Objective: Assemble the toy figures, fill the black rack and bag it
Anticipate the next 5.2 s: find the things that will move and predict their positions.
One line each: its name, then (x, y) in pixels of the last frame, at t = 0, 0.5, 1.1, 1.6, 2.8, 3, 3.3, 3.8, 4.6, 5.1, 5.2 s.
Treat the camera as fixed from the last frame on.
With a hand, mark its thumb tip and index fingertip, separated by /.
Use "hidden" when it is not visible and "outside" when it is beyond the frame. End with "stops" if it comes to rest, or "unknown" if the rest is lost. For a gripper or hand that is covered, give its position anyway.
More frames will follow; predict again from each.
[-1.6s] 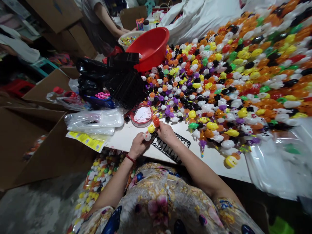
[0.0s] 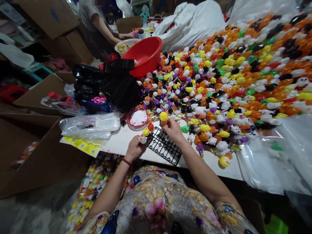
black plastic grid rack: (164, 146) (166, 147) (166, 148) (165, 145) (168, 137) (168, 137) (167, 138) (164, 139) (171, 140) (177, 142) (177, 142)
yellow-headed toy figure: (164, 118) (159, 121) (153, 121) (153, 119) (151, 117) (151, 116) (150, 118) (149, 121) (152, 122) (155, 121) (155, 121)
black-headed toy figure: hidden hidden hidden (163, 122) (155, 143) (154, 141) (153, 141) (154, 145) hidden hidden hidden
orange and purple toy figure: (199, 147) (199, 147) (199, 147) (199, 147) (199, 147) (199, 147) (200, 147) (182, 140) (157, 139) stops
orange and black toy figure: hidden hidden hidden hidden hidden hidden hidden (201, 141) (201, 141) (192, 149) (189, 144)
left hand: (148, 142)/(145, 144) (147, 142)/(145, 143) (147, 143)/(145, 145) (147, 142)/(145, 143) (148, 143)/(149, 143) (149, 143)/(149, 143) (148, 145)/(148, 145) (138, 146)/(139, 137) (157, 148)/(158, 133) (159, 145)/(161, 132) (158, 144)/(160, 131)
right hand: (162, 125)/(163, 123) (156, 127)/(155, 124) (157, 128)/(153, 127) (167, 127)/(162, 123) (158, 145)/(155, 143) (156, 144)/(153, 143) (180, 149)/(181, 145) (177, 149)/(177, 148) (156, 143)/(152, 139) (201, 155)/(198, 154) (191, 151)/(189, 151)

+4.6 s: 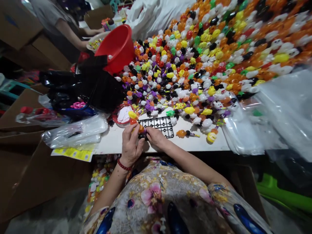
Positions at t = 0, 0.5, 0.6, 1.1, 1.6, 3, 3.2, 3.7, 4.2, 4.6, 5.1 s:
orange and purple toy figure: (142, 130) (135, 128) stops
orange and black toy figure: (184, 134) (180, 133) (177, 128) (144, 121) (144, 122) hidden hidden hidden hidden (138, 122) (138, 122)
white-headed toy figure: hidden hidden hidden hidden hidden (155, 106) (150, 111) (145, 115) (142, 115) (139, 114) (139, 114)
left hand: (143, 139)/(141, 125) (145, 135)/(145, 123) (144, 135)/(144, 122) (143, 135)/(143, 121) (145, 133)/(145, 119) (143, 127)/(146, 119) (143, 127)/(146, 119) (144, 126)/(147, 118) (144, 126)/(146, 115) (154, 150)/(158, 141) (161, 150)/(164, 143)
right hand: (146, 135)/(143, 132) (190, 136)/(188, 136) (180, 135)/(179, 135) (146, 126)/(144, 124) (148, 127)/(144, 125) (148, 113)/(148, 112) (148, 118)/(147, 115) (149, 120)/(145, 117) (146, 122)/(142, 120) (154, 122)/(150, 119) (175, 122)/(170, 116)

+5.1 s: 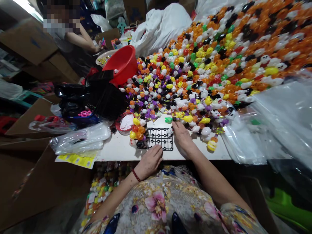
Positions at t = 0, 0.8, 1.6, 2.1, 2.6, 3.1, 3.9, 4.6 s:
white ghost toy figure: hidden (167, 128) (167, 128) (167, 128) (166, 126) (156, 139) (146, 142) (143, 142)
left hand: (161, 158)/(164, 150) (146, 150)/(148, 141) (142, 131)/(134, 117) (137, 131)/(132, 116) (135, 161)/(139, 158) (147, 155)/(150, 147) (147, 152)/(149, 146) (144, 151)/(146, 148)
right hand: (175, 130)/(170, 124) (146, 128)/(144, 126) (144, 128)/(140, 127) (143, 129)/(138, 126) (175, 128)/(172, 128) (149, 143)/(150, 143) (149, 146)/(147, 145) (223, 145)/(216, 137)

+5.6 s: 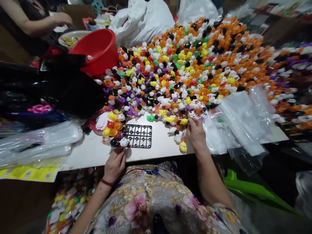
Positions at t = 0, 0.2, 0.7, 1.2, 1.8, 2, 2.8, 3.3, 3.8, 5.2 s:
yellow round-headed toy figure: hidden hidden hidden hidden hidden hidden hidden (137, 130) (129, 130) (129, 134)
left hand: (123, 155)/(127, 149) (124, 155)/(127, 150) (120, 155)/(123, 152) (104, 145)/(106, 140) (123, 141)/(129, 129) (123, 141)/(129, 130) (124, 142)/(127, 137) (125, 142)/(127, 136) (125, 142)/(127, 136) (132, 142)/(133, 130)
right hand: (187, 127)/(184, 119) (185, 122)/(183, 116) (145, 131)/(140, 126) (131, 135)/(127, 118) (127, 139)/(122, 138) (127, 140)/(122, 139) (178, 120)/(175, 120) (135, 136)/(135, 135) (132, 137)/(130, 135) (180, 127)/(178, 127)

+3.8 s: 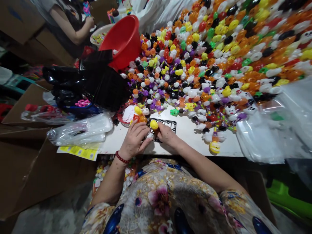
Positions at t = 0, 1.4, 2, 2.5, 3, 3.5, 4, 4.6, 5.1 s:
white and orange toy figure: hidden (213, 120) (167, 123) (159, 123) hidden hidden hidden hidden hidden
white and black toy figure: hidden hidden hidden hidden hidden (203, 119) (172, 111) (155, 119) (159, 116)
left hand: (151, 137)/(152, 131) (157, 138)/(159, 125) (155, 136)/(158, 125) (153, 134)/(157, 124) (153, 133)/(155, 121) (151, 132)/(154, 124) (152, 131)/(155, 123) (153, 132)/(156, 120) (160, 128)/(162, 119)
right hand: (155, 131)/(153, 130) (213, 124)/(210, 124) (177, 124)/(175, 126) (160, 120)/(158, 119) (151, 121)/(148, 123) (212, 123)/(208, 123) (170, 121)/(170, 116) (157, 126)/(153, 123) (154, 127)/(152, 126)

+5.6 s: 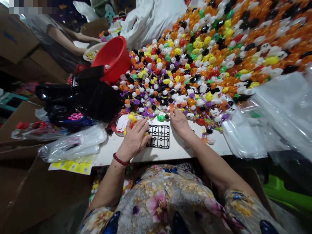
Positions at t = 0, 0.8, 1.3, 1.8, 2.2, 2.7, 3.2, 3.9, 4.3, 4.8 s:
green-headed toy figure: (161, 118) (149, 126) hidden hidden hidden hidden hidden hidden hidden hidden
white and black toy figure: (180, 120) (180, 120) (180, 120) (178, 121) (158, 117) (159, 118) (152, 120) (151, 120) (149, 122) hidden
left hand: (150, 134)/(151, 123) (146, 133)/(149, 122) (146, 131)/(149, 120) (145, 130)/(148, 121) (146, 130)/(148, 121) (146, 131)/(148, 121) (146, 130)/(148, 120) (146, 130)/(148, 120) (146, 130)/(148, 120) (149, 127)/(154, 119)
right hand: (174, 117)/(168, 117) (148, 120)/(144, 118) (145, 121)/(140, 119) (185, 126)/(184, 128) (157, 124)/(157, 120) (153, 123)/(153, 121) (150, 124)/(149, 121) (151, 123)/(149, 120) (153, 125)/(146, 124) (151, 125)/(145, 123)

